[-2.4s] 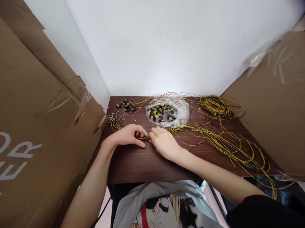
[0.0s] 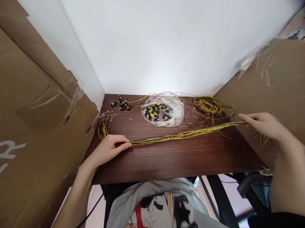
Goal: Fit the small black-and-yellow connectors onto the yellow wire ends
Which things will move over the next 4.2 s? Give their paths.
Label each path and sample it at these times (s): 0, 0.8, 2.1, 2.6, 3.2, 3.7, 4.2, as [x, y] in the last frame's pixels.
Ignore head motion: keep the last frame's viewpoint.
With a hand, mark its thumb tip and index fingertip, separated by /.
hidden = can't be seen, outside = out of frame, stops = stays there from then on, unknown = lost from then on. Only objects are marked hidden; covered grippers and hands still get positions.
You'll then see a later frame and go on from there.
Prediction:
single yellow and black wire lead: hidden hidden [156, 134] [160, 132] [158, 142] stops
left hand: [132, 144]/[130, 149] [138, 144]/[137, 149] [130, 139]/[131, 141] [129, 139]/[130, 139] [124, 134]/[126, 134] [124, 129]/[126, 127] [123, 138]/[118, 141]
right hand: [236, 116]/[245, 125] [173, 130]/[172, 133] [166, 132]/[167, 134] [193, 127]/[194, 130] [191, 129]/[193, 132] [174, 130]/[173, 129] [177, 141]/[170, 132]

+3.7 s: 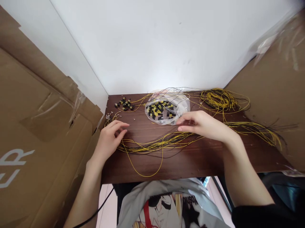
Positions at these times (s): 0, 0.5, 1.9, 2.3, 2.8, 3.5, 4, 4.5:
single yellow and black wire lead: [163, 141] [163, 142] [159, 122] [165, 117] [168, 123] [159, 121] [177, 107] [152, 133]
left hand: [127, 130]/[129, 128] [127, 139]/[123, 141] [147, 123]/[155, 120] [154, 135]/[158, 141] [155, 136]/[158, 142] [156, 137]/[159, 144] [157, 139]/[161, 145] [157, 139]/[155, 151]
right hand: [179, 129]/[177, 127] [182, 141]/[174, 131] [156, 124]/[148, 132] [185, 98]/[176, 103] [186, 98]/[166, 104] [154, 127]/[158, 134] [195, 79]/[191, 87] [155, 141]/[158, 140]

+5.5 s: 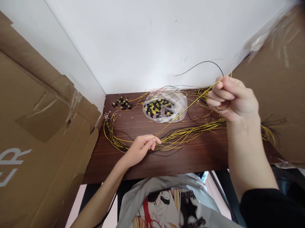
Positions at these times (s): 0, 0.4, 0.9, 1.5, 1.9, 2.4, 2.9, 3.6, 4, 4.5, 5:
single yellow and black wire lead: [188, 108] [196, 117] [196, 125] [187, 128] [183, 124] [195, 120] [197, 116] [192, 113] [191, 112] [189, 111] [192, 113]
left hand: [156, 139]/[158, 149] [157, 140]/[160, 143] [160, 135]/[161, 139] [159, 135]/[160, 140] [160, 130]/[162, 133] [159, 119]/[161, 118] [160, 117]/[160, 116] [158, 114]/[160, 114] [158, 115]/[160, 116] [157, 114]/[158, 116] [159, 115]/[161, 116]
right hand: [215, 80]/[213, 92] [234, 98]/[237, 104] [222, 111]/[235, 98] [185, 134]/[185, 137] [189, 126]/[189, 129] [168, 124]/[168, 125] [169, 122]/[169, 123] [160, 113]/[160, 115] [162, 114]/[162, 117] [163, 113]/[163, 116] [163, 117]/[161, 118]

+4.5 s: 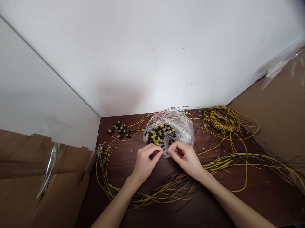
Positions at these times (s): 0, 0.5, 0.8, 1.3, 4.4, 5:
single yellow and black wire lead: [203, 153] [206, 154] [209, 157] [211, 159] [211, 190] [212, 160]
left hand: [163, 152]/[165, 153] [165, 154]/[168, 154] [167, 156]/[167, 157] [168, 158]/[166, 160] [166, 157]/[166, 158] [165, 153]/[163, 153]
right hand: [170, 150]/[170, 153] [170, 155]/[167, 155] [171, 155]/[170, 157] [171, 159]/[167, 159] [225, 154]/[210, 143] [169, 152]/[166, 153]

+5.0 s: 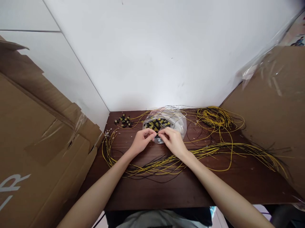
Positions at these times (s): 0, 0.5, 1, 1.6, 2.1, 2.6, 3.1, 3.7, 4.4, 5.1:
right hand: [160, 135]/[158, 136] [164, 132]/[163, 135] [163, 134]/[163, 136] [161, 136]/[160, 138] [160, 137]/[158, 138] [164, 135]/[162, 137] [163, 136]/[163, 138] [164, 138]/[163, 139] stops

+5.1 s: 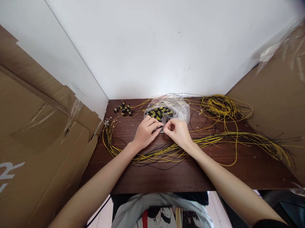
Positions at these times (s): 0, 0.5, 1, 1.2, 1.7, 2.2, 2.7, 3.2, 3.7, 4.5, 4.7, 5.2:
right hand: [166, 128]/[166, 130] [166, 128]/[165, 130] [165, 128]/[165, 131] [165, 128]/[165, 131] [165, 129]/[165, 131] [166, 128]/[165, 130] [165, 128]/[166, 131] [165, 129]/[164, 131] [165, 128]/[164, 130] [164, 127]/[162, 128] stops

